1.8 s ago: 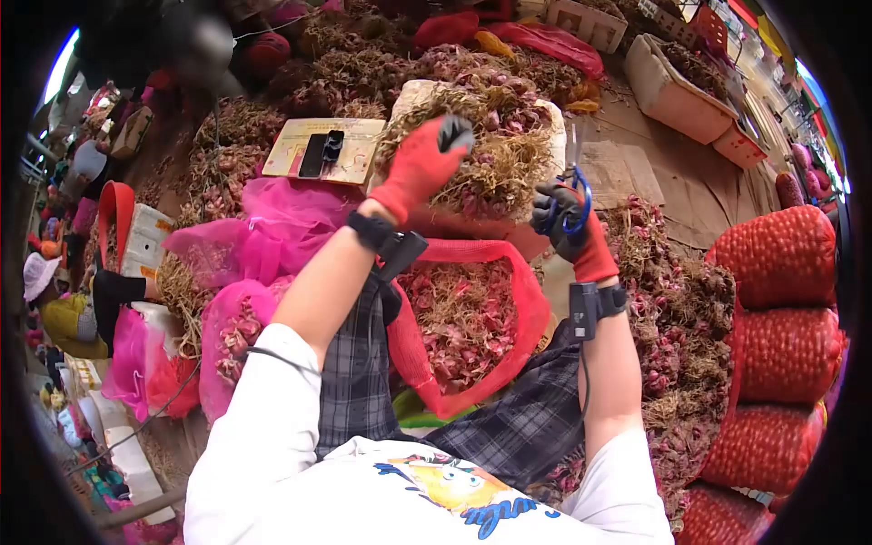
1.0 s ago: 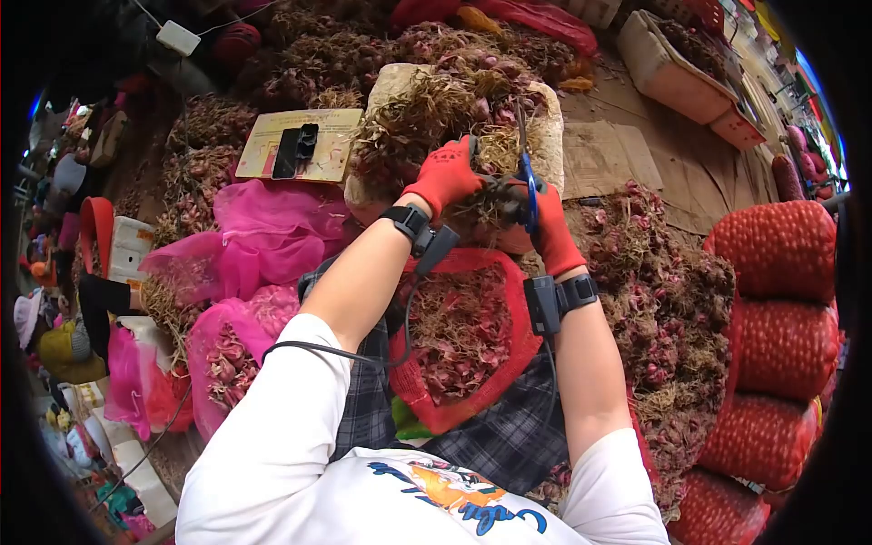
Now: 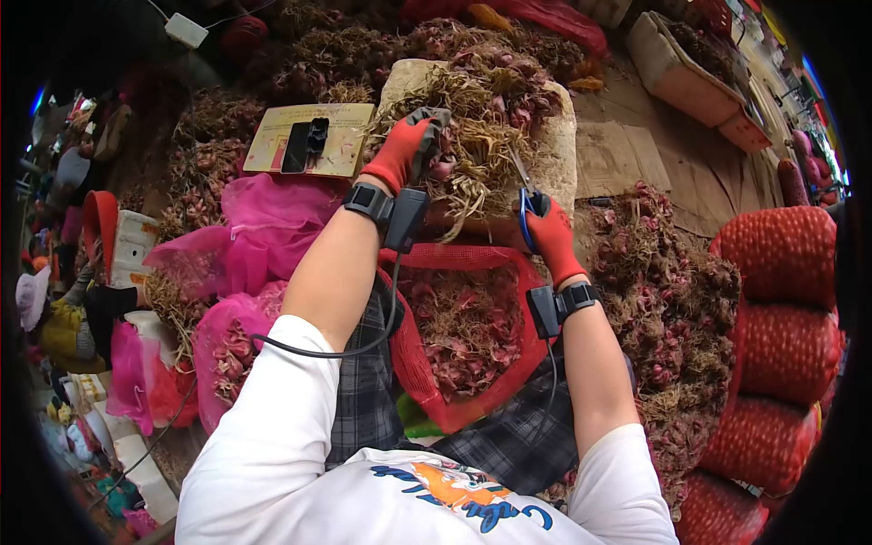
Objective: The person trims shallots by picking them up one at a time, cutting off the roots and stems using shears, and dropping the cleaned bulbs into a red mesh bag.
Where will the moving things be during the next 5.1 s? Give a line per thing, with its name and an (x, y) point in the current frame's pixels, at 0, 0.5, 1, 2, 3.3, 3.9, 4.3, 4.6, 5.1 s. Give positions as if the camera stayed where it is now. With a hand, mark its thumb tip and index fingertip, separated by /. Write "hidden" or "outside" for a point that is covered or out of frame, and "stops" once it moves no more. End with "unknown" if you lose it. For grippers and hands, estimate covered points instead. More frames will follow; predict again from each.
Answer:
blue-handled shears: (526, 193) (522, 199) (524, 204) (510, 201) (479, 234) (543, 227) (557, 244) (520, 296) (525, 329)
bunch of shallots with dry stems: (470, 157) (505, 139) (508, 141) (517, 140) (506, 151) stops
red shallot bulb: (443, 170) (479, 169) (482, 170) (487, 172) (460, 311) (484, 193) (465, 226) (474, 318) (478, 345)
left hand: (451, 115)/(455, 116) (474, 119)/(482, 120) (474, 125)/(485, 118) (477, 113)/(492, 122) (455, 332)/(458, 299) (487, 195)/(480, 180) (464, 235)/(462, 218) (468, 337)/(475, 307) (471, 365)/(488, 333)
right hand: (522, 209)/(533, 200) (548, 194)/(497, 222) (546, 195)/(493, 225) (530, 198)/(478, 219) (478, 237)/(464, 254) (548, 247)/(528, 246) (556, 265)/(540, 259) (505, 337)/(492, 317) (501, 368)/(499, 344)

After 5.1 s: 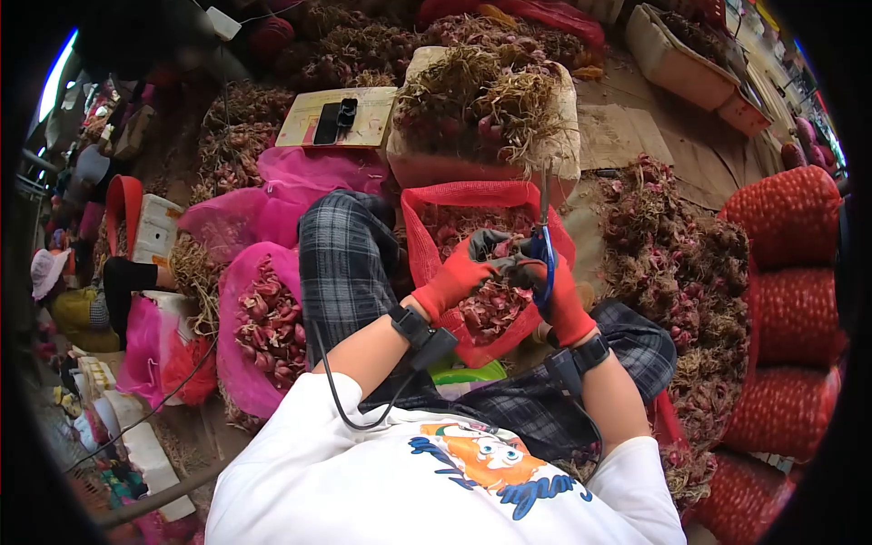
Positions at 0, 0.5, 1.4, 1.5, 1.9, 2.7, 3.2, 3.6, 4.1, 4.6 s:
blue-handled shears: (544, 229) (540, 226) (535, 230) (540, 233) (547, 226) (539, 237) (558, 226) (535, 241) (517, 263) (519, 266)
red shallot bulb: (503, 249) (503, 251) (501, 252) (501, 251) (469, 232) (505, 263) (508, 254) (467, 223) (473, 233) (474, 232)
left hand: (498, 272)/(511, 239) (502, 255)/(508, 244) (495, 246)/(502, 243) (495, 244)/(505, 241) (469, 221)/(477, 219) (506, 257)/(515, 252) (508, 262)/(514, 249) (473, 215)/(481, 209) (472, 228)/(478, 221) (474, 228)/(478, 221)
right hand: (526, 266)/(522, 249) (524, 261)/(519, 246) (518, 257)/(514, 247) (523, 257)/(516, 248) (529, 249)/(521, 235) (517, 263)/(522, 247) (536, 258)/(534, 239) (524, 263)/(530, 254) (507, 284)/(522, 267) (510, 288)/(529, 267)

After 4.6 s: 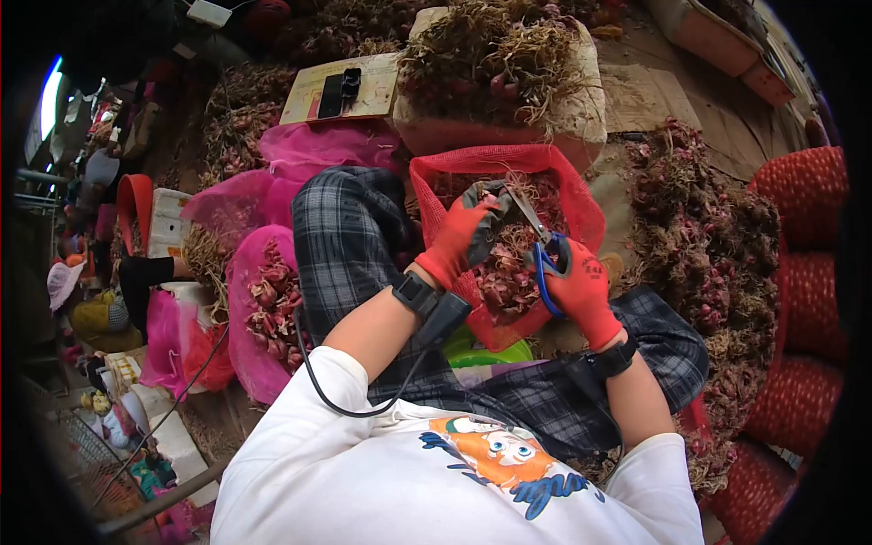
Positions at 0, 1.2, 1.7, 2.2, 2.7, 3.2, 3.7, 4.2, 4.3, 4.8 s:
blue-handled shears: (542, 241) (543, 245) (562, 218) (566, 210) (554, 226) (565, 212) (591, 207) (575, 206) (569, 207) (591, 201)
red shallot bulb: (490, 203) (493, 189) (511, 208) (513, 224) (520, 232) (526, 234) (531, 234) (527, 231) (531, 238) (523, 214)
left hand: (490, 199)/(495, 191) (496, 195)/(496, 171) (513, 217)/(522, 194) (519, 218)/(530, 214) (524, 240)/(533, 224) (531, 245)/(539, 220) (537, 246)/(544, 229) (526, 248)/(533, 224) (528, 260)/(534, 235) (522, 211)/(531, 204)
right hand: (533, 266)/(554, 242) (545, 269)/(548, 257) (552, 246)/(547, 245) (547, 237)/(543, 229) (539, 253)/(540, 244) (548, 239)/(550, 222) (566, 238)/(563, 224) (549, 243)/(552, 224) (547, 245)/(550, 224) (572, 229)/(573, 215)

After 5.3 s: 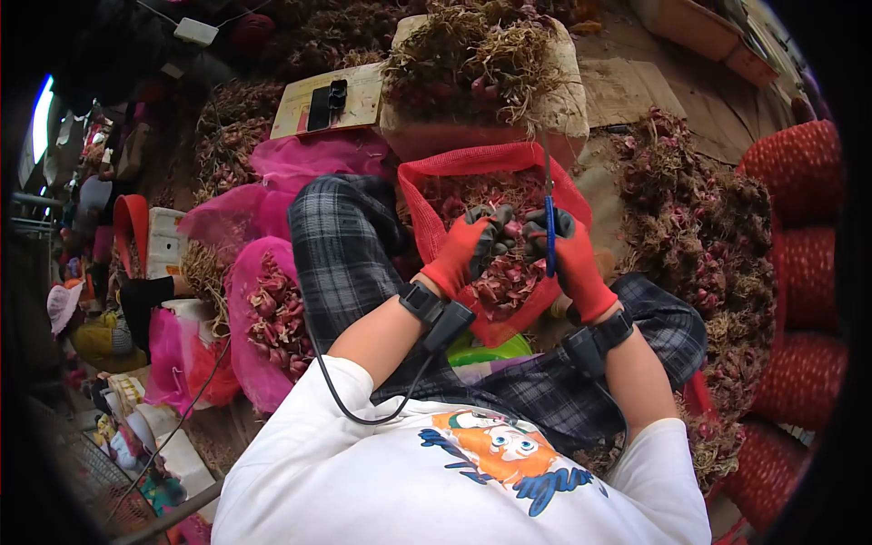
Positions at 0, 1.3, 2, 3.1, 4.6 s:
blue-handled shears: (549, 199) (467, 212) (462, 276) (482, 234) (481, 255)
red shallot bulb: (493, 221) (452, 231) (421, 309) (457, 255) (423, 260)
left hand: (501, 216)/(505, 216) (456, 228)/(465, 224) (416, 317)/(433, 307) (450, 259)/(460, 246) (414, 240)/(423, 239)
right hand: (531, 237)/(531, 219) (473, 229)/(474, 209) (447, 306)/(446, 288) (473, 259)/(472, 242) (477, 286)/(495, 264)

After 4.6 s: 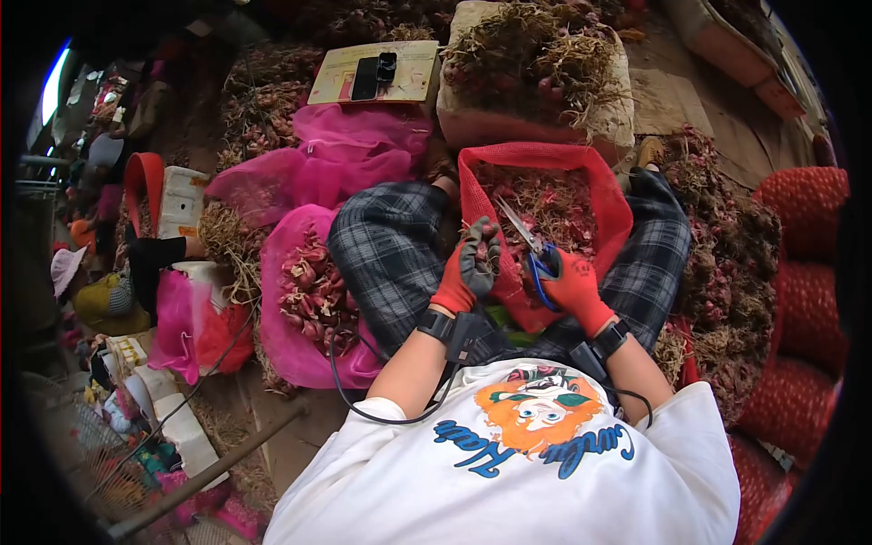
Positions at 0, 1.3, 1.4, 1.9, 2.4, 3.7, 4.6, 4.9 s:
blue-handled shears: (535, 247) (545, 256) (539, 260) (536, 260) (535, 253) (540, 266) (544, 269) (551, 277)
red shallot bulb: (484, 245) (477, 229) (479, 225) (478, 235) (479, 236) (493, 237) (493, 241) (502, 232)
left hand: (477, 225)/(485, 225) (479, 228)/(479, 216) (477, 226)/(477, 215) (483, 231)/(485, 219) (487, 236)/(490, 223) (497, 238)/(494, 223) stops
right hand: (530, 276)/(547, 256) (543, 280)/(556, 255) (541, 284)/(555, 257) (535, 283)/(551, 261) (535, 278)/(554, 256) (542, 285)/(549, 271) (545, 288)/(552, 282) (554, 300)/(559, 295)

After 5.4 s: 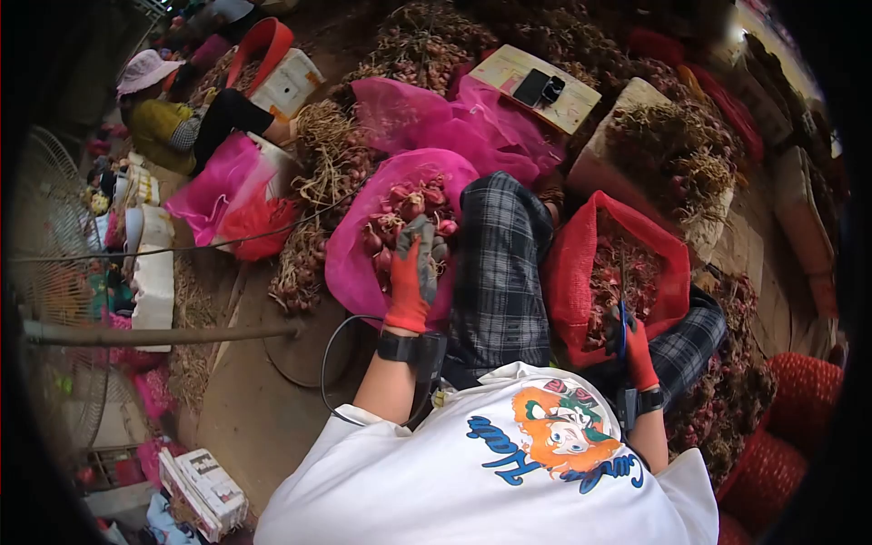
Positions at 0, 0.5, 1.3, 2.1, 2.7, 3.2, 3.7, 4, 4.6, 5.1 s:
blue-handled shears: (623, 305) (647, 303) (647, 282) (630, 283) (646, 290) (658, 290) (637, 285) (632, 285) (647, 289) (634, 308)
red shallot bulb: hidden (594, 274) (617, 289) (610, 289) (609, 297) (615, 291) (610, 293) (611, 296) (610, 294) (602, 266)
left hand: (422, 234)/(427, 224) (589, 249)/(606, 251) (612, 297)/(621, 281) (606, 284)/(612, 287) (613, 299)/(616, 296) (611, 276)/(617, 286) (606, 280)/(610, 287) (613, 290)/(616, 294) (609, 301)/(613, 287) (599, 267)/(603, 257)
right hand: (618, 316)/(611, 317) (628, 309)/(632, 292) (630, 297)/(634, 287) (620, 302)/(619, 297) (633, 308)/(632, 311) (638, 300)/(639, 291) (619, 297)/(627, 288) (622, 298)/(630, 288) (629, 299)/(630, 293) (626, 321)/(633, 315)

